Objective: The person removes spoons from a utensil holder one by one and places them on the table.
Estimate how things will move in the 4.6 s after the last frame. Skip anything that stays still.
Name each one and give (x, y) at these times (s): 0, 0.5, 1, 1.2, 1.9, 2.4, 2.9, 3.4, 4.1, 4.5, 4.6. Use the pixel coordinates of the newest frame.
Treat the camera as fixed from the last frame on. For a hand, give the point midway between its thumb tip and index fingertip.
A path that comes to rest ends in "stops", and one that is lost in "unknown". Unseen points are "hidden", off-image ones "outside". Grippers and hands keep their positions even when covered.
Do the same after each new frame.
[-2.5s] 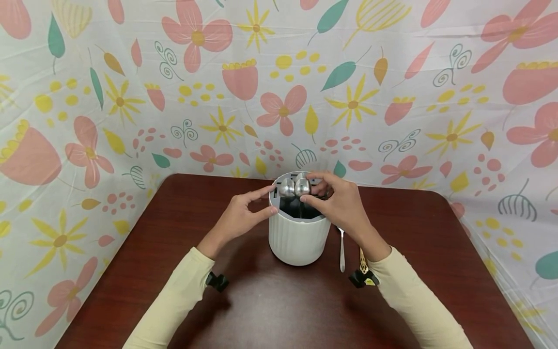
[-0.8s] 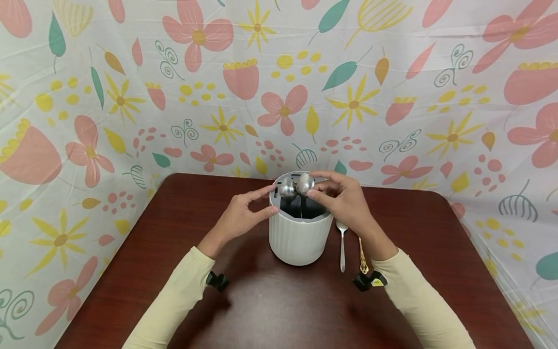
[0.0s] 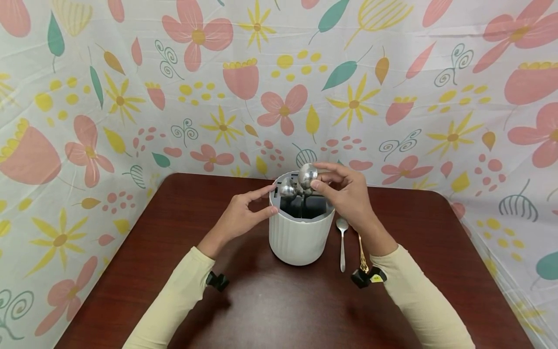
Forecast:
silver spoon with slim handle: (306, 183) (308, 177) (312, 165) (317, 159) (347, 146) (373, 156) (387, 176) (392, 191) (392, 215) (390, 226) (390, 226)
right hand: (322, 174) (323, 166) (331, 151) (336, 143) (369, 123) (395, 132) (409, 155) (412, 173) (410, 195) (407, 206) (407, 206)

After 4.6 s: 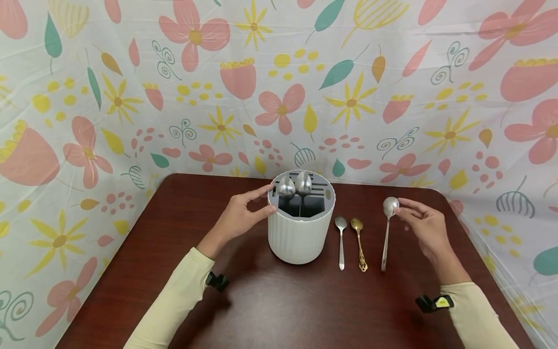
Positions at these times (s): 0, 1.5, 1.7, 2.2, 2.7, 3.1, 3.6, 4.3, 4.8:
silver spoon with slim handle: (388, 224) (380, 232) (379, 232) (378, 235) (378, 238) (378, 239) stops
right hand: (405, 204) (391, 208) (389, 208) (388, 211) (387, 214) (388, 215) (390, 218) (392, 214) (392, 195)

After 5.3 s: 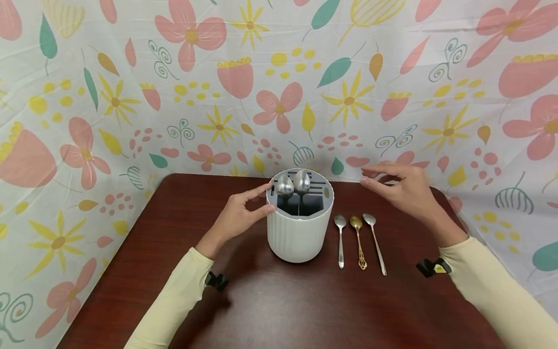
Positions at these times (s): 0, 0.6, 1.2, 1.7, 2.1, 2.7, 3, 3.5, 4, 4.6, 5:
silver spoon with flared handle: (302, 185) (302, 185) (302, 185) (302, 185) (301, 186) (305, 186) (307, 186) (309, 186) (311, 184) (316, 172) (323, 155)
right hand: (371, 177) (342, 179) (324, 182) (317, 186) (313, 186) (318, 187) (320, 188) (322, 188) (325, 185) (333, 166) (342, 142)

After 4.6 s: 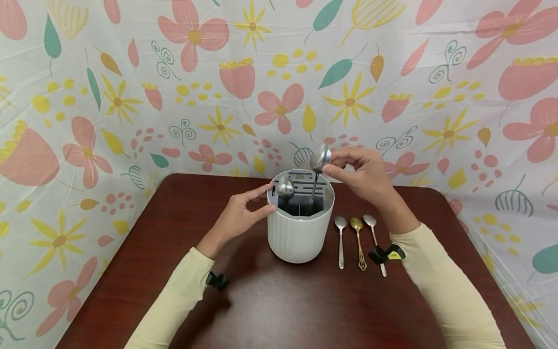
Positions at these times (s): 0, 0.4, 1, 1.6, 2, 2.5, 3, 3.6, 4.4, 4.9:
silver spoon with flared handle: (317, 172) (324, 155) (350, 143) (382, 155) (394, 175) (396, 200) (398, 216) (399, 234) (394, 239) (393, 240)
right hand: (334, 167) (343, 143) (369, 125) (403, 137) (412, 157) (411, 183) (411, 198) (411, 213) (406, 219) (405, 219)

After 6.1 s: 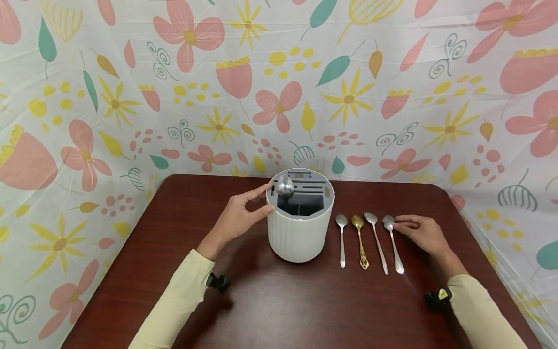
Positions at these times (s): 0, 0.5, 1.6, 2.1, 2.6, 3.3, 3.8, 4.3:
right hand: (404, 222) (408, 224) (380, 189) (348, 177) (319, 179) (299, 188) (298, 190) (299, 193)

